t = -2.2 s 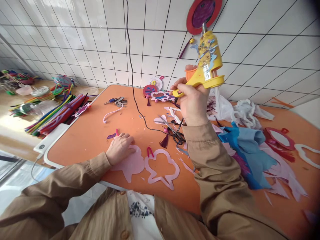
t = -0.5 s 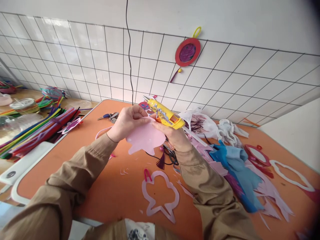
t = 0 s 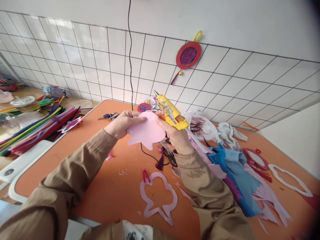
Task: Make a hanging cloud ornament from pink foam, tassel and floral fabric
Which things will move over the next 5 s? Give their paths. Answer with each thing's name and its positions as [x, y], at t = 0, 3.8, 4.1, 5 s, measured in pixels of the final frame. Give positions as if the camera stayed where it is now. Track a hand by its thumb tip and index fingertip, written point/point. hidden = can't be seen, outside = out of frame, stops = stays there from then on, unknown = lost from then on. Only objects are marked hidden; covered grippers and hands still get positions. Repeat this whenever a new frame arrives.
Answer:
yellow hot glue gun: hidden [166, 114] [176, 114] [159, 123]
solid pink foam cloud: [146, 130] [144, 133] [138, 116] [138, 119]
left hand: [149, 120]/[144, 123] [148, 120]/[151, 125] [137, 108]/[139, 110] [140, 108]/[143, 110]

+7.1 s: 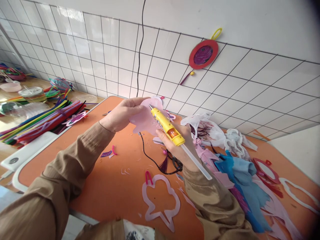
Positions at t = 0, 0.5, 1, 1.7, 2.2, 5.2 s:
yellow hot glue gun: [166, 126] [167, 126] [179, 118] [131, 139] [132, 139] hidden
solid pink foam cloud: [146, 117] [145, 117] [134, 97] [129, 84] [134, 89] [148, 123]
left hand: [147, 107]/[151, 103] [146, 106]/[148, 96] [133, 91]/[130, 79] [119, 82]/[117, 58] [121, 88]/[125, 61] [144, 119]/[148, 106]
right hand: [159, 129]/[166, 138] [158, 129]/[162, 137] [163, 122]/[166, 118] [139, 143]/[136, 138] [144, 143]/[142, 137] [152, 172]/[151, 179]

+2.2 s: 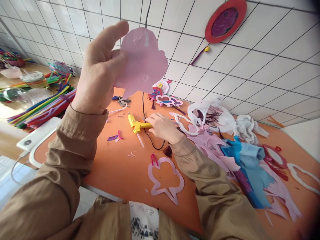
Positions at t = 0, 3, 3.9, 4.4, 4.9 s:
yellow hot glue gun: [137, 125] hidden [132, 113] stops
solid pink foam cloud: [141, 62] [155, 105] [156, 152] [158, 156] [157, 156]
small hot-pink hanging loop: [154, 160] [155, 158] [173, 157] [172, 159] [171, 167]
left hand: [125, 60]/[130, 23] [151, 101]/[155, 86] [160, 144]/[165, 138] [161, 148]/[162, 148] [161, 147]/[161, 148]
right hand: [149, 128]/[147, 122] [157, 155]/[157, 161] [169, 138]/[167, 121] [167, 137]/[162, 118] [166, 142]/[164, 136]

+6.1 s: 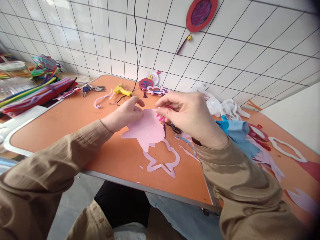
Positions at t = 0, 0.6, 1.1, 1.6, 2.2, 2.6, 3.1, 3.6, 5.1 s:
solid pink foam cloud: [146, 129] [148, 131] [148, 136] [147, 136] [146, 133] [148, 129] [150, 130] [150, 133] [148, 135]
left hand: [144, 116]/[144, 107] [152, 121]/[148, 119] [152, 124]/[154, 123] [153, 125]/[154, 123] [154, 123]/[152, 121] [153, 118]/[153, 119] [153, 118]/[153, 122] [157, 121]/[154, 124] [160, 121]/[157, 123]
right hand: [155, 109]/[155, 112] [160, 111]/[160, 115] [159, 117]/[153, 114] [162, 117]/[157, 123] [164, 112]/[157, 116] [166, 112]/[158, 118] [159, 113]/[157, 119] [161, 115]/[160, 124] [164, 114]/[157, 123]

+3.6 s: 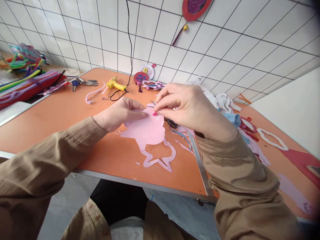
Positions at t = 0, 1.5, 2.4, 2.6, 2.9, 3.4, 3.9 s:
solid pink foam cloud: [145, 129] [143, 130] [142, 130] [142, 131] [142, 132] [140, 137] [140, 138]
small hot-pink hanging loop: [155, 113] [154, 114] [150, 116] [150, 116] [150, 118] [151, 121] [150, 122]
left hand: [152, 116]/[149, 119] [156, 115]/[152, 118] [154, 114]/[151, 116] [154, 114]/[151, 115] [155, 118]/[154, 119] [153, 123]/[153, 124] [155, 124]/[150, 125]
right hand: [157, 109]/[156, 119] [160, 108]/[153, 118] [153, 108]/[153, 117] [154, 109]/[152, 117] [155, 111]/[151, 119] [156, 114]/[153, 123] [155, 117]/[154, 127]

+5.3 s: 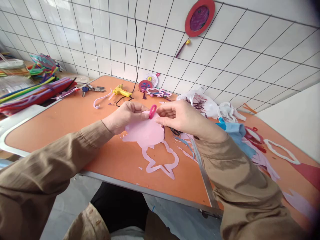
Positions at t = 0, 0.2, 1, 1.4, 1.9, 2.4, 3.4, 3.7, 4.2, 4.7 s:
solid pink foam cloud: [145, 131] [144, 130] [144, 129] [143, 130] [140, 130] [143, 127] [150, 118] [150, 115] [151, 118] [153, 117]
small hot-pink hanging loop: [153, 111] [152, 110] [151, 109] [151, 110] [150, 110] [152, 108] [162, 100] [160, 97] [163, 100] [165, 98]
left hand: [156, 115]/[152, 116] [157, 117]/[150, 118] [154, 114]/[145, 119] [152, 115]/[145, 119] [152, 113]/[144, 120] [146, 93]/[140, 114] [142, 97]/[141, 113] [145, 105]/[139, 115] [149, 109]/[142, 118] [149, 114]/[147, 119]
right hand: [152, 120]/[155, 121] [151, 119]/[159, 121] [147, 116]/[158, 121] [146, 117]/[157, 122] [150, 119]/[155, 124] [150, 115]/[156, 120] [158, 108]/[162, 109] [162, 91]/[166, 109] [152, 106]/[161, 112] [153, 104]/[162, 111]

